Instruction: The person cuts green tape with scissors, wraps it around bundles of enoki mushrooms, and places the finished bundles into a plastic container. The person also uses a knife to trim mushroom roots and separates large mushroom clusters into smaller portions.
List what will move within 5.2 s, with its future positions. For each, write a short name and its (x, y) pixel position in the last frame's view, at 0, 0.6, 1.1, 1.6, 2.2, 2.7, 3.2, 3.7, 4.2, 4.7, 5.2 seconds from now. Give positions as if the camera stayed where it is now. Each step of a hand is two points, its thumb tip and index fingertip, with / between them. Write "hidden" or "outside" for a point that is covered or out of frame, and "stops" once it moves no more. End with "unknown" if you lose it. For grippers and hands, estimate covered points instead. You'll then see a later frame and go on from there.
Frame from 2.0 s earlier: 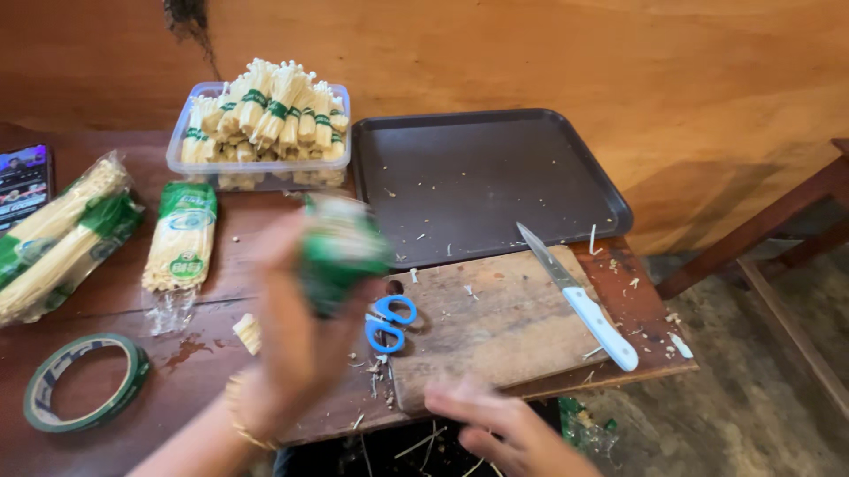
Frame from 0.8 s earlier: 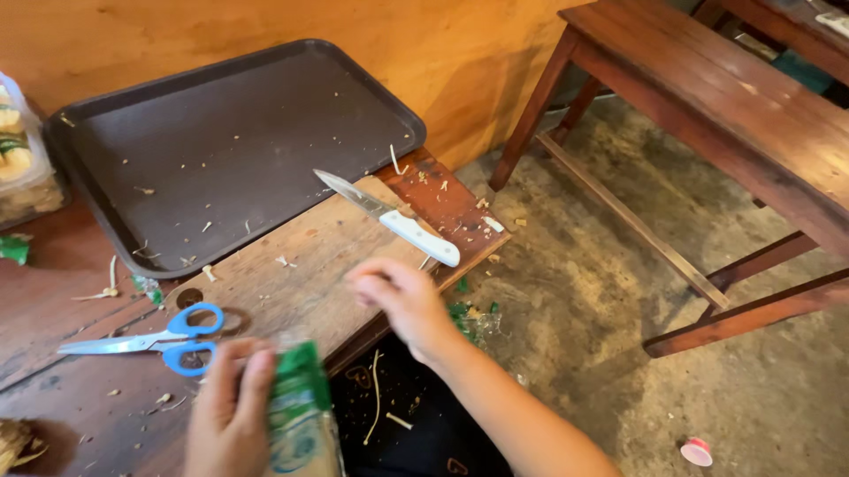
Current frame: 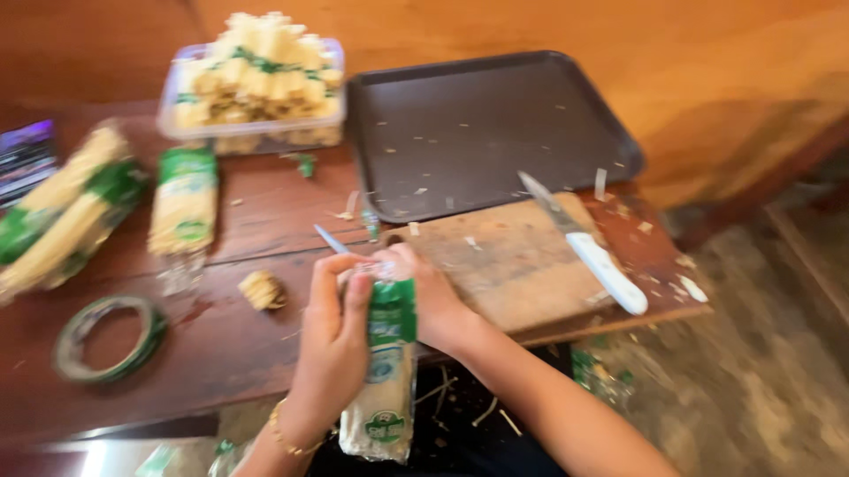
enoki mushroom cluster: (381, 371) (419, 375) (488, 360) (568, 328) (607, 357) (573, 378) (512, 321) (232, 313) (123, 363) (100, 374) (124, 363)
blue-handled scissors: (348, 252) (497, 255) (517, 264) (517, 264) (517, 264) (517, 264) (517, 264) (505, 259) (448, 341) (530, 276) (522, 239)
green and clear plastic wrapper: (386, 338) (438, 339) (494, 340) (620, 304) (652, 335) (610, 347) (728, 430) hidden hidden hidden hidden
left hand: (361, 276)/(364, 267) (437, 299)/(427, 286) (486, 281)/(479, 283) (463, 300)/(459, 302) (473, 372)/(472, 309) (569, 332)/(573, 300) (443, 271)/(483, 273) (103, 305)/(173, 277) outside/(45, 340) outside/(4, 356) outside/(58, 326)
right hand: (370, 291)/(372, 273) (512, 301)/(500, 270) (500, 303)/(507, 299) (698, 275)/(685, 274) (706, 292)/(698, 289) (661, 306)/(654, 306) (745, 362)/(747, 356) (498, 311)/(508, 277) (465, 370)/(457, 347) (592, 239)/(586, 230) (578, 205)/(591, 196)

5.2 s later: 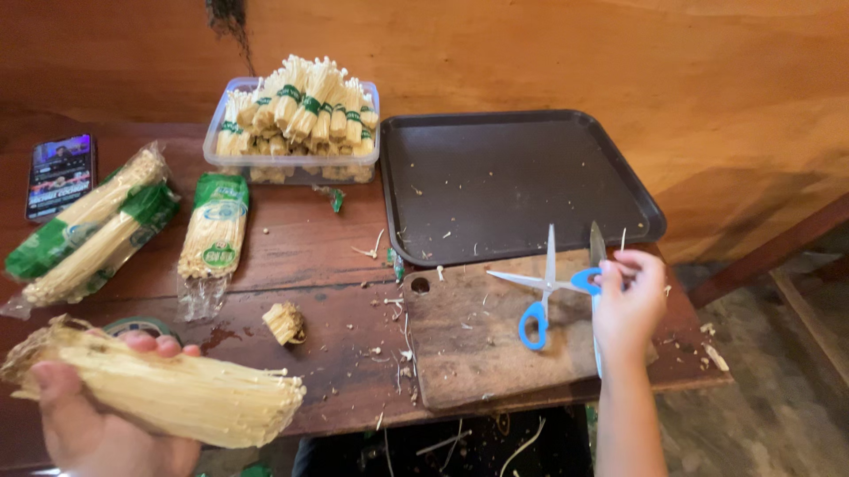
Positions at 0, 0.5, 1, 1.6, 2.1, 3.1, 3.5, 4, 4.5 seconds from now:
enoki mushroom cluster: (162, 387) (171, 399) (173, 381) (192, 368) (432, 328) (427, 320) (428, 322) (430, 324) (418, 327)
white-handled knife: (597, 265) (597, 265) (597, 265) (597, 265) (639, 295) (526, 363) (523, 358) (507, 353) (668, 382)
left hand: (27, 375)/(103, 345) (57, 371)/(120, 345) (52, 357)/(123, 329) (138, 330)/(166, 305) (521, 339)/(494, 303) (483, 326)/(460, 289) (476, 327)/(465, 294) (475, 328)/(463, 293) (520, 328)/(503, 268)
right hand: (608, 256)/(622, 248) (427, 308)/(419, 302) (443, 380)/(441, 348) (443, 448)/(411, 416) (643, 331)/(656, 295) (546, 422)/(537, 370) (547, 418)/(535, 359) (522, 400)/(516, 344) (660, 437)/(689, 386)

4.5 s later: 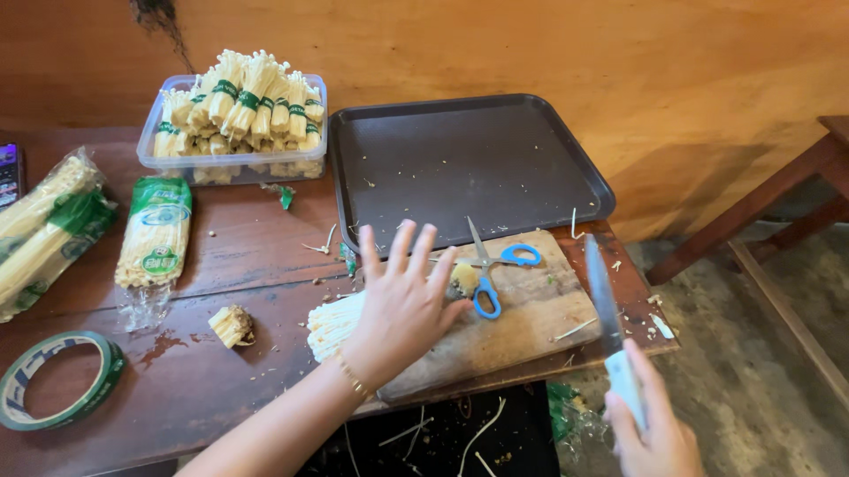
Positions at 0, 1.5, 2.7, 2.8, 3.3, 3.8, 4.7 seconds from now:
enoki mushroom cluster: (365, 315) (367, 315) (431, 354) (417, 326) (447, 301) (443, 303) (452, 323)
white-handled knife: (616, 351) (606, 303) stops
left hand: (467, 309)/(448, 250) (444, 314)/(424, 260) (438, 412)/(473, 375) (468, 402)/(510, 370) (418, 316)/(407, 286) (446, 330)/(436, 292) (443, 320)/(449, 307)
right hand: (609, 404)/(635, 353) (439, 277)/(439, 272) (486, 302)/(429, 334) (469, 306)/(424, 331) (459, 323)/(450, 295) (457, 329)/(449, 304) (464, 334)/(457, 311)

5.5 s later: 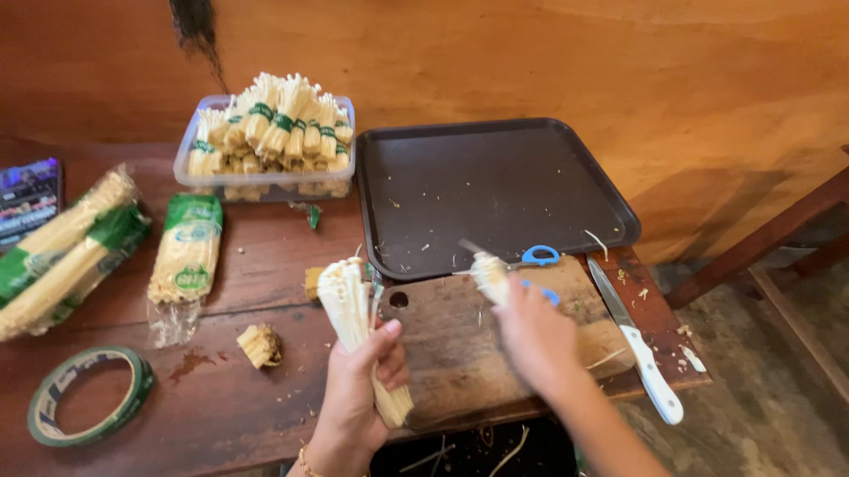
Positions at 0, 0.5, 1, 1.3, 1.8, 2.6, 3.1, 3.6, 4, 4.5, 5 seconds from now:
enoki mushroom cluster: (363, 338) (418, 336) (492, 343) (496, 316) (506, 321) (509, 297) (508, 294) (488, 291) (453, 288) (438, 278) (491, 208)
enoki mushroom portion: (504, 294) (585, 308) stops
enoki mushroom portion: hidden hidden hidden hidden hidden (565, 297) (575, 281) (575, 291) (584, 302) (586, 211) (591, 205)
left hand: (393, 331)/(377, 327) (437, 332)/(437, 323) (502, 354)/(503, 323) (501, 344)/(497, 311) (502, 336)/(506, 312) (536, 316)/(525, 288) (517, 286)/(531, 281) (488, 281)/(501, 282) (456, 276)/(463, 283) (440, 261)/(443, 275) (504, 193)/(514, 190)
right hand: (496, 312)/(517, 287) (498, 339)/(542, 273) (511, 359)/(497, 341) (501, 348)/(492, 325) (518, 351)/(513, 328) (540, 320)/(542, 306) (552, 302)/(547, 294) (554, 299)/(540, 293) (576, 292)/(561, 297) (583, 224)/(592, 203) (519, 260)/(509, 233)

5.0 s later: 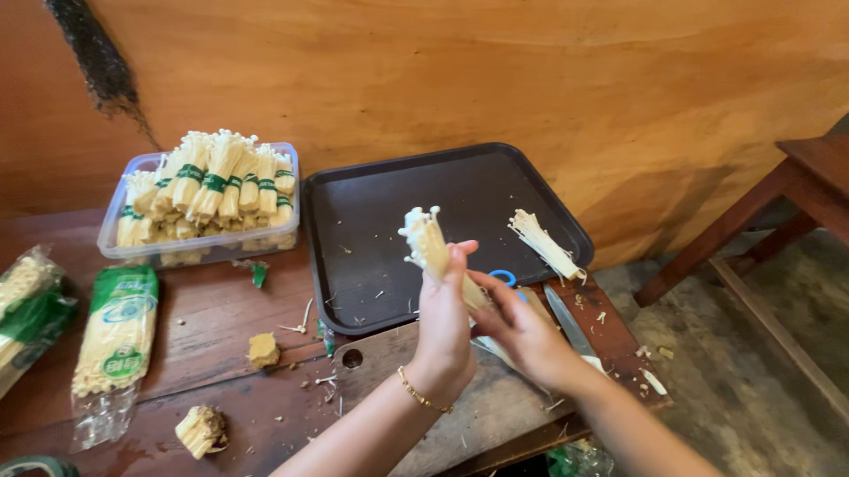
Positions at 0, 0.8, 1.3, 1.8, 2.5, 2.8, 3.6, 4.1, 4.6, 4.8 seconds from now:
enoki mushroom cluster: (444, 262) (522, 262) stops
blue-handled scissors: (494, 286) (494, 286) (494, 286) (479, 304) (426, 392) (429, 400) stops
enoki mushroom portion: (497, 350) (497, 350) (492, 341) (375, 362) (337, 352) (440, 343) (466, 339) (390, 351) (364, 358) (428, 329)
enoki mushroom portion: hidden hidden hidden hidden hidden hidden (506, 329) (526, 330) (480, 269) (475, 297)
left hand: (454, 249)/(467, 241) (403, 338)/(391, 309) (478, 395)/(473, 377) (379, 344)/(390, 332) (344, 332)/(365, 329) (446, 337)/(456, 320) (474, 348)/(476, 324) (408, 332)/(417, 340) (386, 329)/(383, 342) (443, 314)/(450, 315)
right hand: (478, 315)/(468, 283) (531, 299)/(549, 267) (497, 364)/(499, 346) (488, 320)/(487, 289) (444, 396)/(455, 359) (461, 352)/(451, 338) (490, 361)/(479, 337) (507, 328)/(500, 329) (472, 274)/(465, 267) (477, 299)/(456, 291)

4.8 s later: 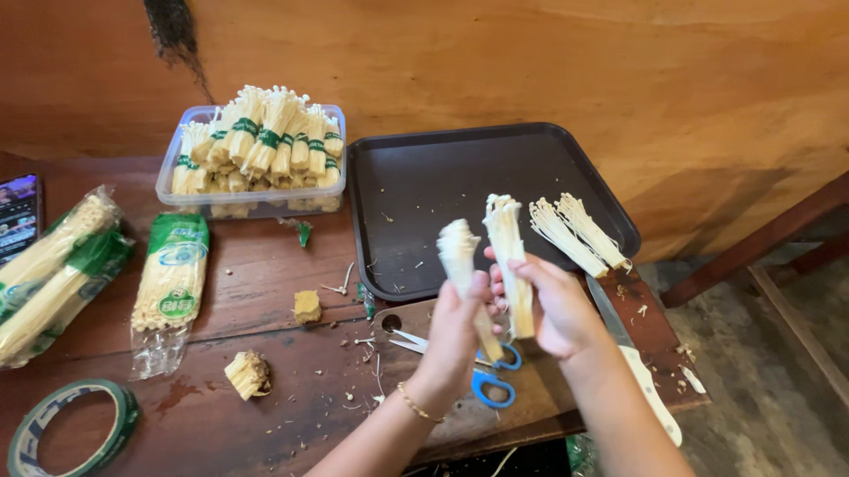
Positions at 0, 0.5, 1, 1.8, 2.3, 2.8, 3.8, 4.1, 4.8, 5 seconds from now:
green tape roll: (72, 431) (72, 431) (72, 431) (72, 431) (72, 431) (72, 431) (210, 414) (460, 459) outside outside
enoki mushroom portion: (470, 289) (497, 297) (451, 288) (412, 287) (478, 240) (472, 247) (480, 260) stops
enoki mushroom portion: (511, 265) (527, 274) (556, 291) (528, 241) stops
left hand: (480, 277)/(486, 279) (513, 314)/(509, 292) (467, 299)/(465, 276) (419, 260)/(421, 282) (448, 268)/(403, 243) (216, 319)/(189, 280) (236, 459)/(215, 423) outside outside outside
right hand: (514, 266)/(492, 256) (520, 291)/(509, 285) (551, 287)/(538, 280) (482, 283)/(478, 270) (479, 261)/(489, 254) (465, 259)/(490, 216) (466, 440)/(462, 388) (515, 458)/(506, 391) outside outside

